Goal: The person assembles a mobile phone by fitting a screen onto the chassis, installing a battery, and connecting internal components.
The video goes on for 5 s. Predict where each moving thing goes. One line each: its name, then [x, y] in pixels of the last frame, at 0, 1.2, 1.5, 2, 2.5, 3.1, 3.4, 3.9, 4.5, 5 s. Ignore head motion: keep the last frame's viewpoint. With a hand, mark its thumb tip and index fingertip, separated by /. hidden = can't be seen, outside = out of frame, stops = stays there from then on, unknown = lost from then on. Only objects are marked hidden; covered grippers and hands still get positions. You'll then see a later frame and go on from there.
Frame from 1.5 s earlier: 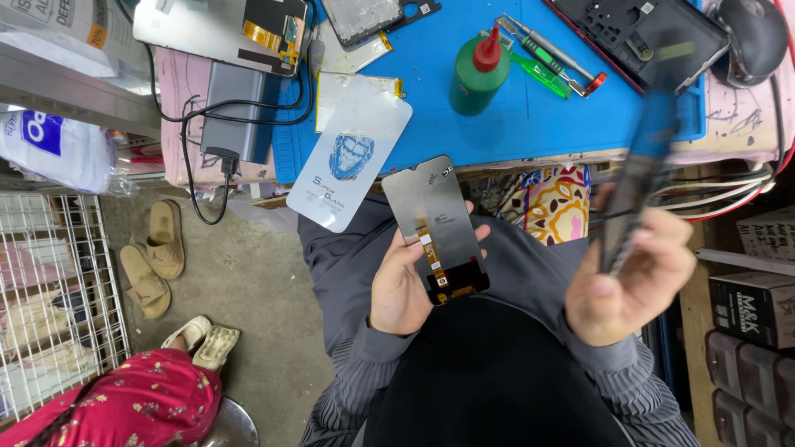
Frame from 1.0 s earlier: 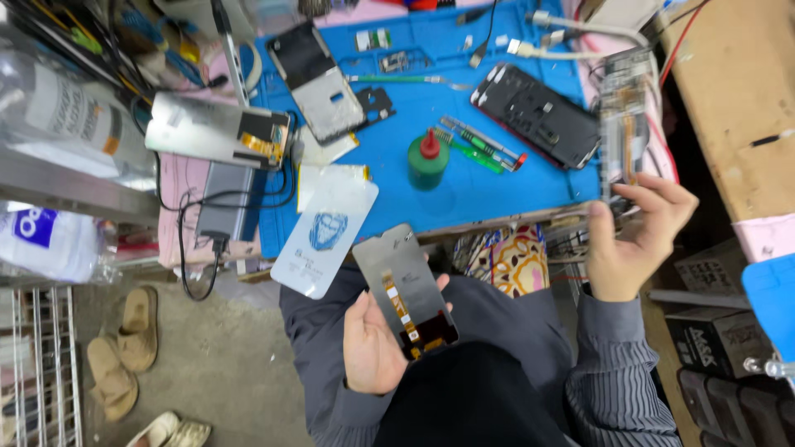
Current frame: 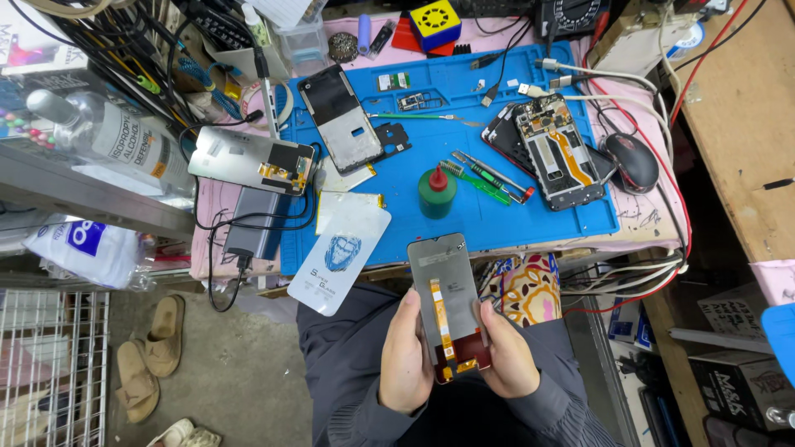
replacement phone screen: [448, 308] [530, 306] [533, 299] [569, 298] [530, 255] [536, 230] [525, 256] [477, 254] [459, 282] [452, 298]
phone chassis with black and silver front plate: [340, 120] [344, 112] [319, 86] [323, 154] [391, 285] [378, 306] [394, 304] [423, 305] [428, 304] [411, 293]
left hand: [409, 296]/[442, 283] [336, 99]/[285, 69] [304, 59]/[297, 52] [247, 135]/[305, 91] [340, 267]/[386, 212] [336, 307]/[355, 246] [372, 310]/[366, 256] [420, 332]/[409, 272] [443, 335]/[416, 268] [440, 337]/[406, 258]
right hand: [489, 304]/[453, 301] [575, 312]/[514, 285] [574, 306]/[516, 280] [618, 313]/[546, 273] [561, 299]/[522, 233] [547, 285]/[537, 213] [529, 316]/[526, 230] [497, 320]/[494, 244] [472, 345]/[474, 271] [461, 383]/[456, 299]

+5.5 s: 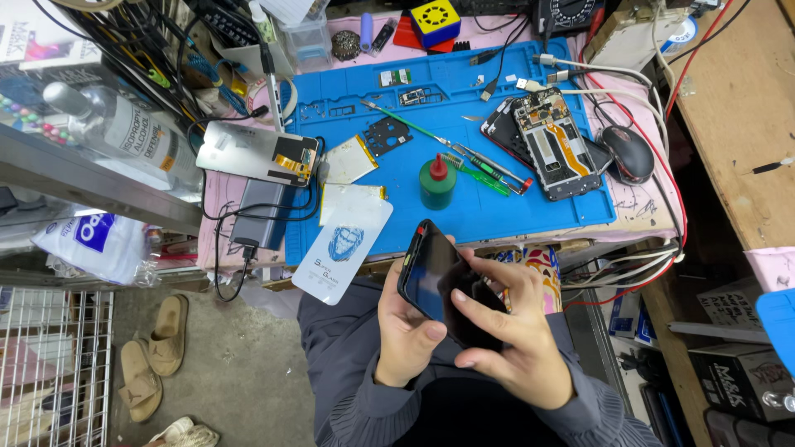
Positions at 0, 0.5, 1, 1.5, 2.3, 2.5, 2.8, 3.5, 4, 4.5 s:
replacement phone screen: [457, 286] [442, 307] [446, 307] [441, 300] [438, 313] [421, 304] [408, 297] hidden hidden hidden
phone chassis with black and silver front plate: [417, 276] hidden hidden hidden [416, 299] [428, 289] [417, 282] [411, 287] [416, 289] [441, 312]
left hand: [442, 327]/[431, 244] [388, 305]/[445, 242] [393, 313]/[459, 244] [404, 285]/[434, 246] [378, 308]/[388, 276] [349, 270]/[358, 251] [334, 281]/[337, 252] [329, 270]/[391, 212] [419, 304]/[419, 239] [391, 294]/[444, 269]
right hand: [451, 367]/[452, 295] [471, 404]/[467, 334] [469, 388]/[491, 279] [469, 347]/[483, 312] [467, 345]/[479, 324] [476, 364]/[480, 329] [471, 349]/[475, 320] [461, 336]/[459, 342] [465, 356]/[463, 330] [434, 347]/[479, 249]

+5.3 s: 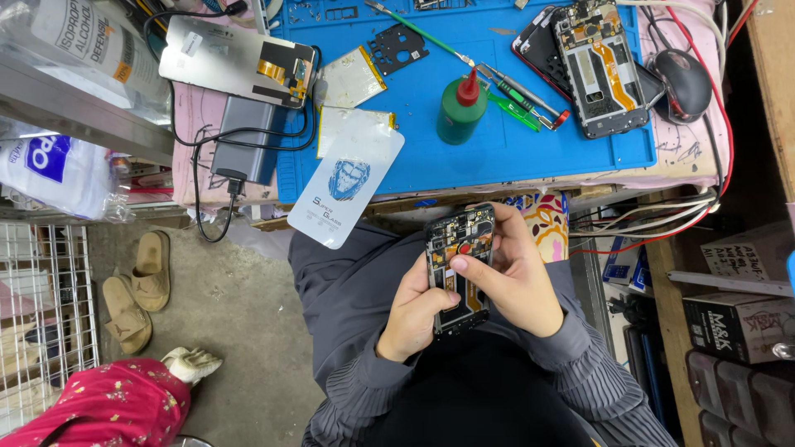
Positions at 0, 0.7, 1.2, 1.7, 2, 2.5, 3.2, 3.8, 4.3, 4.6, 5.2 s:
left hand: [450, 297]/[461, 245] [446, 297]/[462, 242] [439, 289]/[449, 234] [441, 293]/[450, 233] [448, 299]/[456, 237] [451, 300]/[458, 243] [439, 291]/[453, 250] [440, 272]/[446, 243] [439, 270]/[448, 239] [429, 260]/[442, 233] [437, 281]/[444, 233]
right hand: [458, 262]/[472, 212] [460, 278]/[462, 205] [453, 266]/[443, 253] [457, 272]/[459, 254] [452, 269]/[458, 259] [460, 271]/[484, 243] [449, 272]/[482, 204] [450, 269]/[469, 213] [449, 267]/[462, 205] [439, 277]/[467, 192] [441, 282]/[448, 223]

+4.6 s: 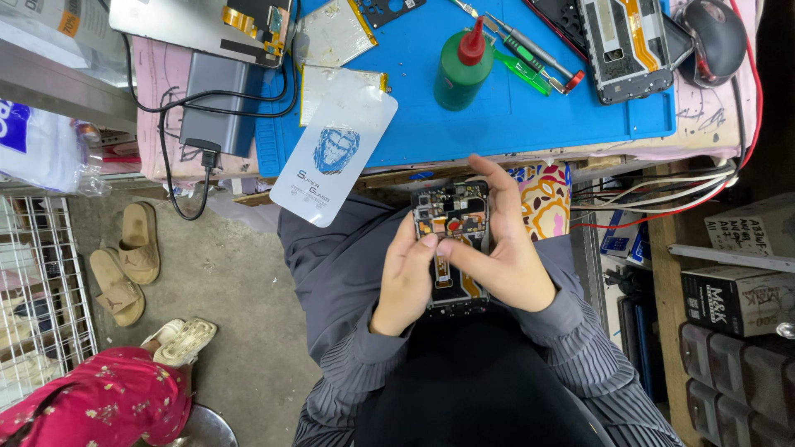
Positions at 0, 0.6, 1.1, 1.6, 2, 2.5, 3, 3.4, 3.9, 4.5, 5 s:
phone chassis with black and silver front plate: [453, 247] [454, 245] [463, 242] [447, 227] [451, 232] [438, 230] [393, 240] [350, 242] [325, 264] stops
white screen protector packet: [334, 153] [334, 153] [334, 153] [334, 153] [334, 153] [334, 153] [334, 153] [338, 146] outside outside outside
left hand: [431, 234]/[445, 205] [438, 258]/[447, 205] [459, 255]/[461, 210] [435, 226]/[437, 182] [428, 248]/[437, 188] [390, 211]/[430, 189] [339, 207]/[398, 180] [292, 220]/[339, 182] [263, 240]/[302, 201] [268, 235]/[309, 195] [270, 240]/[310, 200]
right hand: [441, 255]/[474, 160] [442, 259]/[452, 194] [451, 243]/[457, 189] [452, 250]/[470, 161] [442, 226]/[468, 161] [423, 226]/[447, 165] [400, 129]/[396, 80] [387, 164]/[341, 131] outside [378, 63]/[356, 41] [353, 98]/[352, 65]

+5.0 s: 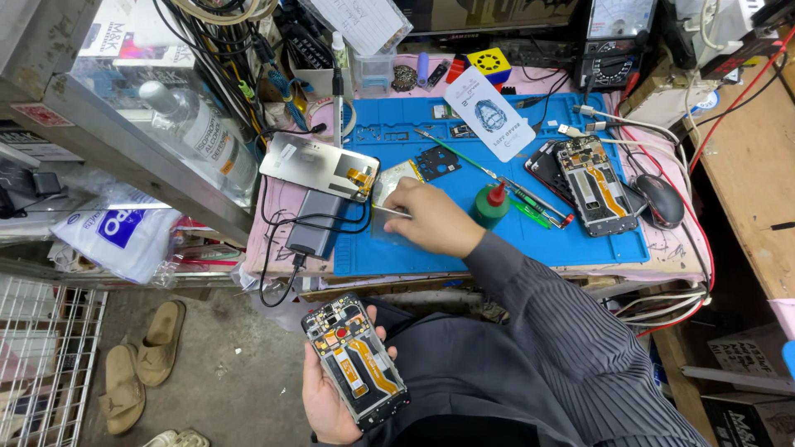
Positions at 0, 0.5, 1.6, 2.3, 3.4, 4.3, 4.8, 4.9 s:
phone chassis with black and silver front plate: [355, 361] [369, 353] [395, 342] [393, 331] [405, 321] [384, 339] stops
silver battery with yellow edges: [391, 222] [460, 254] [463, 245] [488, 248] [481, 309] [455, 238] [456, 244] [455, 244]
left hand: [308, 342]/[345, 307] [322, 329]/[361, 298] [350, 316]/[392, 288] [345, 308]/[385, 277] [361, 302]/[395, 269] [383, 364]/[365, 287] stops
right hand: [386, 231]/[386, 210] [477, 278]/[473, 271] [458, 295]/[437, 257] [491, 263]/[488, 235] [483, 321]/[487, 280] [462, 270]/[441, 250] [464, 287]/[440, 267] [463, 287]/[441, 267]

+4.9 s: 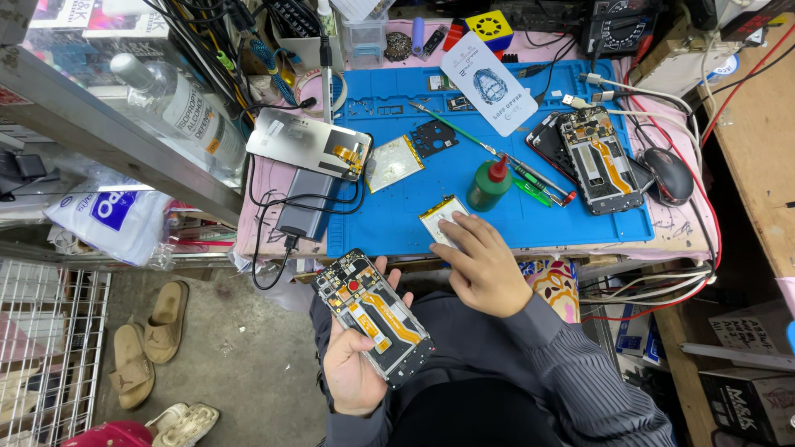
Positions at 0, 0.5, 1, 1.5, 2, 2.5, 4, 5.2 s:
phone chassis with black and silver front plate: [374, 317] [372, 314] [381, 301] [395, 300] [378, 308] [367, 312] [395, 314] [419, 324]
silver battery with yellow edges: [448, 222] [464, 220] [466, 263] [448, 298] [447, 217] stops
left hand: [368, 341]/[357, 263] [368, 340]/[355, 264] [385, 333]/[355, 250] [415, 333]/[364, 254] [392, 312]/[351, 259] [400, 302]/[349, 271] [424, 306]/[393, 285] [439, 318]/[416, 290]
right hand: [458, 265]/[435, 245] [474, 249]/[470, 239] [499, 279]/[505, 272] [464, 324]/[477, 313] [450, 253]/[450, 237] [417, 320]/[411, 303] [439, 302]/[444, 289] [456, 306]/[453, 296]

